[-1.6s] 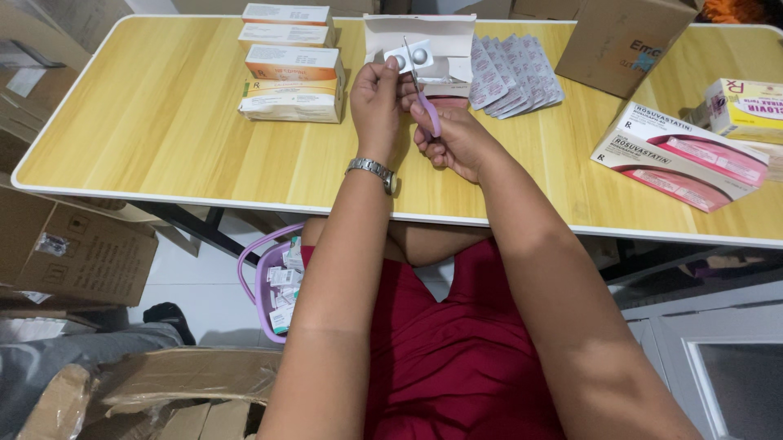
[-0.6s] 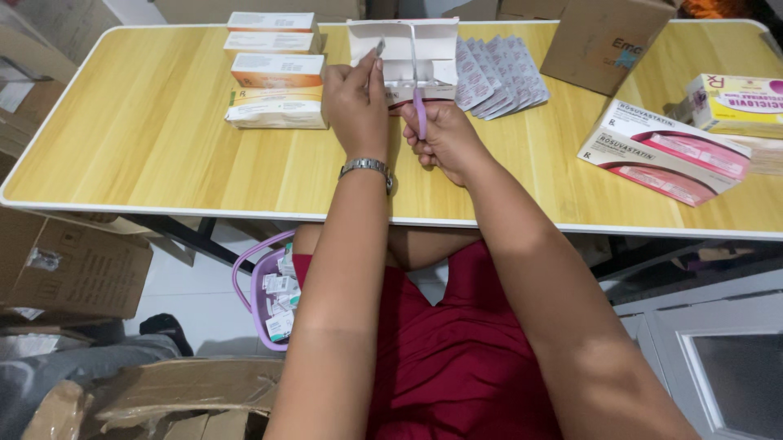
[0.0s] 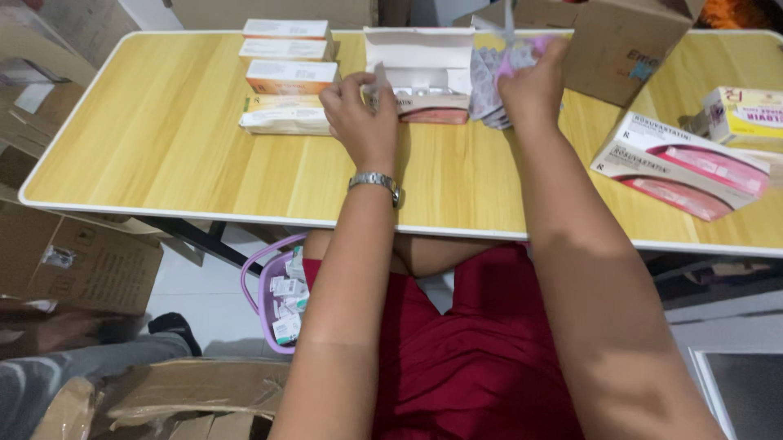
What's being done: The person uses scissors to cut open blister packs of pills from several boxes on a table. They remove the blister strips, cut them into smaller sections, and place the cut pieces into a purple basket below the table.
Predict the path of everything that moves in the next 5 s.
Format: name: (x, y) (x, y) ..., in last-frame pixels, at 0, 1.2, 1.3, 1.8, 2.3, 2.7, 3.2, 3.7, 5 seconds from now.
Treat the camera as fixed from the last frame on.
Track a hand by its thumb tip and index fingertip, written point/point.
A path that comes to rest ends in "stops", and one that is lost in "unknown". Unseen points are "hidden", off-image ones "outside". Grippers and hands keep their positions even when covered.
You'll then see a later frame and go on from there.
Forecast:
purple-handled scissors: (514, 46) (534, 40) (538, 38) (549, 40) (510, 49) (513, 46) (507, 44) (497, 50) (470, 65)
open white and pink Rosuvastatin box: (420, 81) (430, 74) (439, 63) (425, 77) (412, 95) (415, 95) (409, 98) (413, 102) (406, 107)
silver blister pack of pills: hidden (408, 70) (428, 61) (407, 80) (406, 100) (405, 112) (400, 116) (403, 118) hidden
left hand: (387, 88)/(371, 79) (421, 110)/(428, 67) (438, 111)/(442, 85) (442, 117)/(433, 97) (421, 132)/(431, 107) (427, 142)/(418, 98) (424, 143)/(415, 101) (424, 147)/(417, 101) (355, 110)/(371, 86)
right hand: (501, 73)/(539, 44) (518, 72)/(553, 41) (521, 74)/(552, 50) (530, 72)/(567, 41) (463, 77)/(498, 50) (470, 68)/(498, 52) (465, 67)/(493, 50) (459, 71)/(488, 52) (461, 87)/(482, 56)

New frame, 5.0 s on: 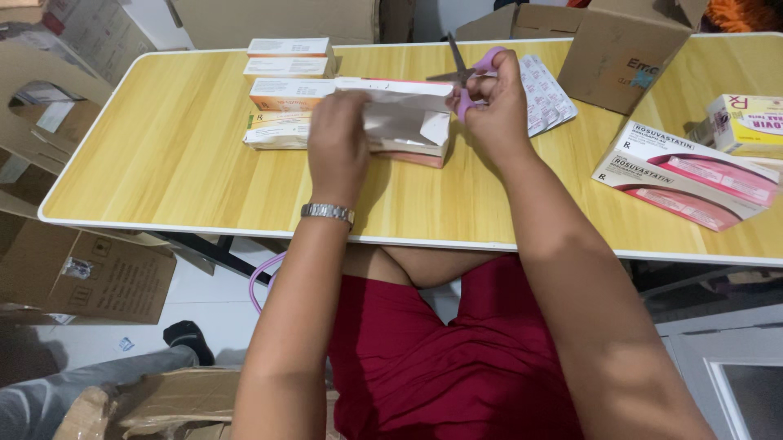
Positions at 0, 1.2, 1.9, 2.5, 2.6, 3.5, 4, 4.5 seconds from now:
purple-handled scissors: (466, 77) (492, 40) (419, 150) (421, 143) stops
open white and pink Rosuvastatin box: (398, 122) (403, 95) stops
silver blister pack of pills: hidden (386, 95) (364, 51) (391, 62) (390, 63) (393, 61) (392, 60) (385, 64)
left hand: (352, 124)/(366, 101) (368, 97)/(368, 89) (337, 43)/(332, 27) (367, 57)/(363, 40) (366, 57)/(361, 38) (368, 56)/(364, 36) (374, 71)/(360, 40) (376, 83)/(356, 50)
right hand: (458, 99)/(477, 68) (474, 66)/(509, 40) (411, 175)/(433, 192) (412, 155)/(420, 183) (412, 155)/(421, 184) (412, 157)/(422, 179) stops

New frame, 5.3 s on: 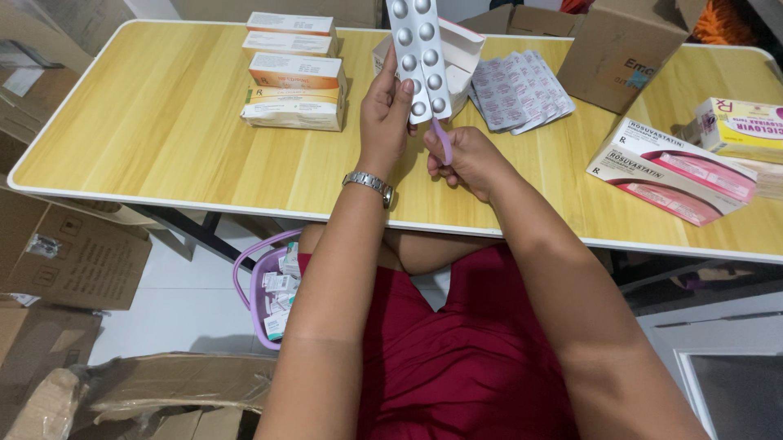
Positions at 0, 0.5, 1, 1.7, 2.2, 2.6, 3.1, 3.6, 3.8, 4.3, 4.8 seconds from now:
purple-handled scissors: (437, 123) (441, 123) (450, 109) (449, 112) (461, 103) (460, 102) (459, 104) (459, 105) (458, 104) (471, 91) (473, 91)
silver blister pack of pills: (420, 59) (426, 65) (434, 68) (435, 71) (452, 79) (452, 81) (453, 83) (453, 82) (454, 81) (469, 88) (468, 89)
left hand: (411, 81)/(394, 44) (416, 85)/(403, 51) (429, 91)/(419, 53) (430, 89)/(415, 51) (448, 106)/(438, 64) (448, 105)/(437, 65) (447, 104)/(436, 63) (445, 105)/(437, 64) (443, 107)/(435, 67) (455, 119)/(454, 77) (455, 118)/(454, 77)
right hand: (427, 133)/(437, 164) (431, 130)/(422, 146) (444, 114)/(433, 138) (441, 120)/(437, 139) (457, 105)/(440, 119) (454, 107)/(440, 122) (452, 110)/(452, 125) (446, 113)/(450, 128) (448, 114)/(445, 122) (465, 100)/(451, 109) (465, 97)/(444, 113)

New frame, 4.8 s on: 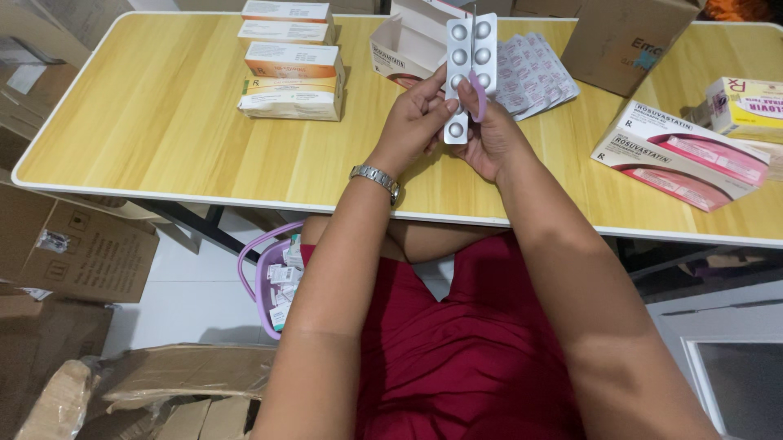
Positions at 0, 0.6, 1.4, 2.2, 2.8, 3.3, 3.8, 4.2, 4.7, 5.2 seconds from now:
purple-handled scissors: (473, 76) (471, 79) (477, 69) (450, 68) (418, 117) (425, 98) (424, 100) (424, 101) (420, 105) (408, 95)
open white and pink Rosuvastatin box: (414, 46) (414, 46) (424, 44) (399, 60) stops
silver blister pack of pills: (469, 73) (467, 76) (356, 67) (363, 73) (356, 72) (378, 74) (379, 75) (380, 74) (365, 68) (374, 67)
left hand: (456, 105)/(454, 62) (454, 104)/(453, 63) (371, 61)/(375, 60) (381, 66)/(372, 52) (371, 62)/(356, 53) (395, 67)/(383, 60) (396, 69)/(386, 60) (383, 70)/(384, 59) (374, 64)/(368, 49) (384, 63)/(378, 50)
right hand: (465, 82)/(444, 99) (460, 88)/(443, 103) (438, 95)/(443, 83) (421, 96)/(432, 86) (411, 138)/(425, 163) (419, 108)/(429, 142) (417, 110)/(432, 146) (415, 116)/(431, 146) (416, 119)/(426, 149) (403, 104)/(413, 133)

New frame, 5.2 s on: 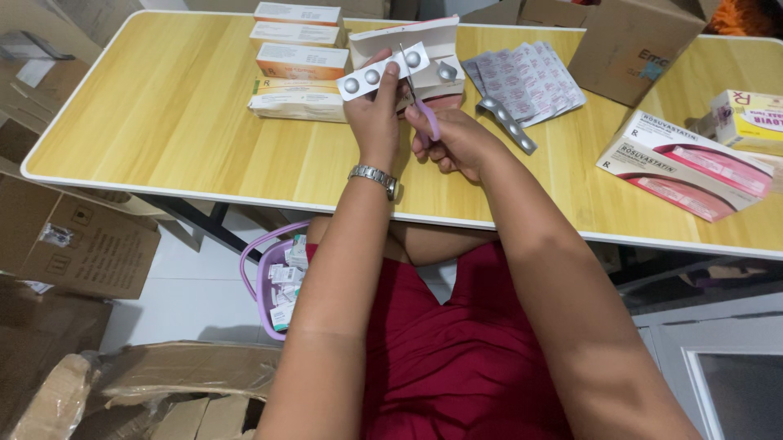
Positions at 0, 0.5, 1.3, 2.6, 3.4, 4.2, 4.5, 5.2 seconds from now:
purple-handled scissors: (417, 99) (418, 102) (496, 35) (410, 111) (417, 97) stops
silver blister pack of pills: (383, 71) (384, 73) (357, 80) (360, 63) (393, 69) (378, 58) (394, 59) (400, 66)
left hand: (393, 67)/(388, 54) (383, 69)/(382, 50) (364, 71)/(353, 67) (350, 64)/(345, 52) (381, 68)/(381, 57) (369, 65)/(370, 46) (380, 66)/(375, 59) (392, 71)/(388, 64)
right hand: (412, 108)/(421, 137) (412, 114)/(424, 142) (467, 29)/(472, 34) (409, 133)/(417, 152) (411, 111)/(422, 138) (414, 111)/(426, 137) (413, 116)/(424, 139) (412, 108)/(427, 133)

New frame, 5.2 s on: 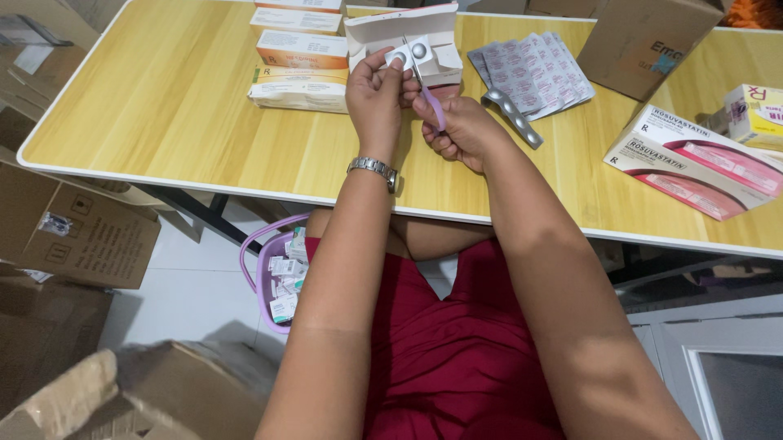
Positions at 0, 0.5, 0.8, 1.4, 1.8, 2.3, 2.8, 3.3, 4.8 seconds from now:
purple-handled scissors: (423, 88) (427, 84) (455, 86) (567, 54) (536, 51) (526, 44) (501, 49) (506, 38) (420, 90)
silver blister pack of pills: (406, 55) (381, 43) hidden hidden hidden hidden hidden hidden hidden
silver five-pill blister strip: (514, 117) (514, 117) (514, 117) (489, 93) (472, 77) (445, 80) (440, 90) (415, 78) (377, 62)
left hand: (398, 60)/(394, 52) (386, 55)/(378, 28) (429, 72)/(431, 42) (499, 108)/(511, 91) (463, 89)/(464, 56) (417, 103)/(416, 78) (407, 98)/(390, 60) (428, 94)/(425, 59) (391, 59)/(384, 48)
right hand: (418, 98)/(432, 124) (421, 97)/(430, 126) (432, 91)/(447, 105) (522, 52)/(536, 74) (485, 62)/(536, 47) (477, 67)/(521, 47) (471, 72)/(516, 45) (458, 65)/(504, 36) (413, 101)/(418, 134)

